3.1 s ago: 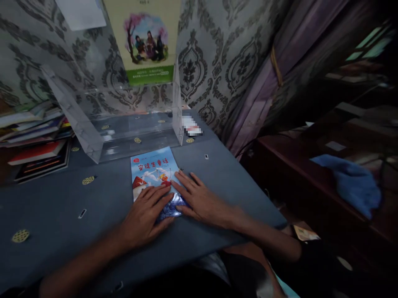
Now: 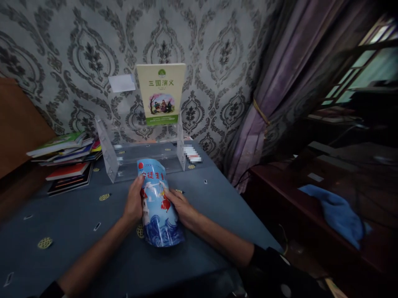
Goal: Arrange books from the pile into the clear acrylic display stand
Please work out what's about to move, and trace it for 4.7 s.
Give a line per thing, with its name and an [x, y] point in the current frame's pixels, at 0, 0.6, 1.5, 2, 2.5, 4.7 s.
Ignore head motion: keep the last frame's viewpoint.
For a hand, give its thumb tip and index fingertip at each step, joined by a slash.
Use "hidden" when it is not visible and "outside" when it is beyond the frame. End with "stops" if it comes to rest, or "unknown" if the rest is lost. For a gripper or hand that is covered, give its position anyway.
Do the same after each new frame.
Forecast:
blue fairy tale book: [158, 203] [158, 186] [161, 182] [163, 144] [167, 166] [161, 82]
left hand: [144, 173]/[151, 177] [145, 178]/[147, 173] [146, 186]/[151, 176] [151, 147]/[153, 144] [147, 137]/[147, 145] [150, 90]/[148, 89]
right hand: [163, 188]/[157, 189] [159, 198]/[165, 168] [178, 190]/[171, 174] [180, 151]/[174, 148] [184, 166]/[177, 166] [178, 90]/[180, 90]

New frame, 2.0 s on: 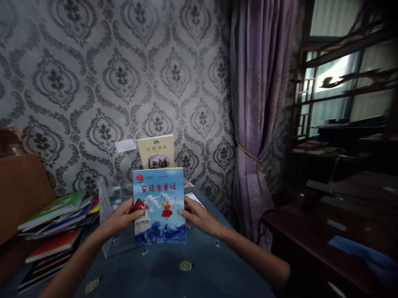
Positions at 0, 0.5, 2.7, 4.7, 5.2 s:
blue fairy tale book: [160, 206] [166, 231] [156, 148] [157, 157] [156, 157]
left hand: [148, 211]/[150, 204] [145, 199]/[145, 205] [147, 153]/[146, 152] unknown
right hand: [177, 212]/[172, 207] [184, 230]/[178, 228] [171, 151]/[173, 151] [171, 149]/[167, 154] [171, 149]/[168, 155]

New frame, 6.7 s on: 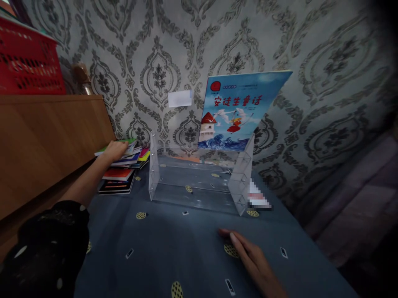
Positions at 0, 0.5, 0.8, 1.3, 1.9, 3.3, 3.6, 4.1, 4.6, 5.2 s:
bright green book: [119, 148] [120, 149] [119, 149] [118, 169] [117, 198] [118, 209] [117, 220] [127, 256] [184, 266] [208, 276]
left hand: [125, 148]/[126, 147] [120, 154]/[119, 144] [116, 156]/[119, 149] unknown
right hand: [230, 236]/[219, 233] [229, 234]/[219, 234] [231, 235]/[219, 233] [228, 236]/[217, 236] [227, 238]/[216, 238] outside [188, 281]/[165, 271] [191, 262]/[177, 251] [209, 255]/[199, 239] [219, 233]/[213, 219]

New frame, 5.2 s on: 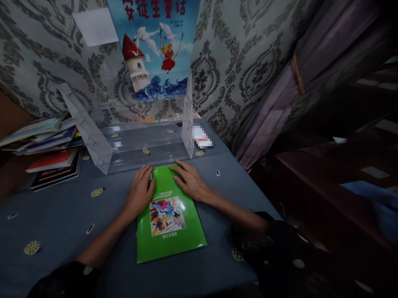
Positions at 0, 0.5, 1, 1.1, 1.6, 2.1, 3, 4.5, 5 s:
left hand: [152, 179]/[154, 168] [162, 182]/[158, 169] [182, 180]/[182, 165] [182, 180]/[182, 165] [180, 179]/[184, 170] [180, 180]/[185, 172] [159, 184]/[160, 172] [180, 196]/[187, 183] [186, 221]/[195, 210]
right hand: [175, 177]/[169, 168] [181, 173]/[175, 167] [185, 171]/[179, 158] [185, 171]/[179, 158] [186, 172]/[181, 162] [187, 173]/[183, 165] [186, 176]/[179, 169] stops

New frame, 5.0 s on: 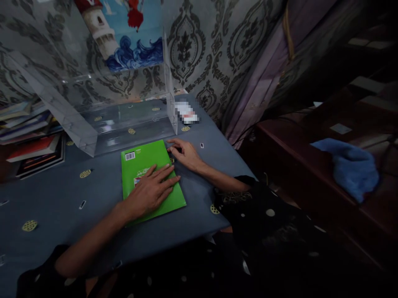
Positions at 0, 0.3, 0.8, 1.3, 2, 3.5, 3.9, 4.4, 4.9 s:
bright green book: [150, 181] [142, 184] [132, 185] [131, 185] [131, 185] [133, 183] [133, 184] [132, 183] [132, 187]
left hand: [171, 187]/[180, 178] [169, 205]/[170, 204] [162, 196]/[164, 190] [173, 177]/[176, 163] [170, 172]/[162, 155] [169, 174]/[166, 170] [169, 171]/[165, 170] [171, 174]/[167, 170] [144, 172]/[142, 159]
right hand: [171, 149]/[165, 143] [171, 149]/[164, 141] [169, 151]/[161, 148] [173, 153]/[165, 151] [175, 152]/[165, 150] [177, 149]/[168, 148] [177, 148]/[169, 147] [172, 157]/[167, 160] [170, 159]/[165, 159]

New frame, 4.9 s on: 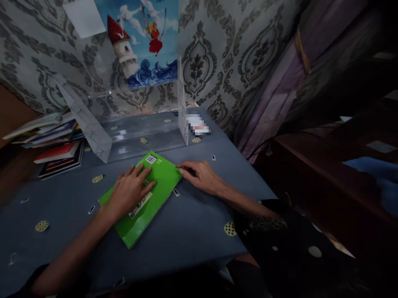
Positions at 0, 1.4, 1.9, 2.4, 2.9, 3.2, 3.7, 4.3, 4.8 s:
bright green book: [140, 196] [149, 185] [149, 187] [150, 185] [151, 186] [152, 187] [152, 189] [152, 190] [153, 195]
left hand: [153, 181]/[151, 168] [174, 220]/[173, 194] [172, 215]/[172, 197] [171, 214]/[173, 199] [154, 186]/[159, 173] [141, 165]/[145, 157] [140, 165]/[145, 158] [138, 166]/[142, 158] [138, 170]/[141, 162]
right hand: [179, 170]/[175, 169] [176, 188]/[166, 184] [186, 210]/[173, 203] [185, 207]/[173, 202] [167, 185]/[160, 175] [160, 160]/[155, 154] [160, 162]/[154, 155] [161, 163]/[157, 155] [160, 167]/[156, 157]

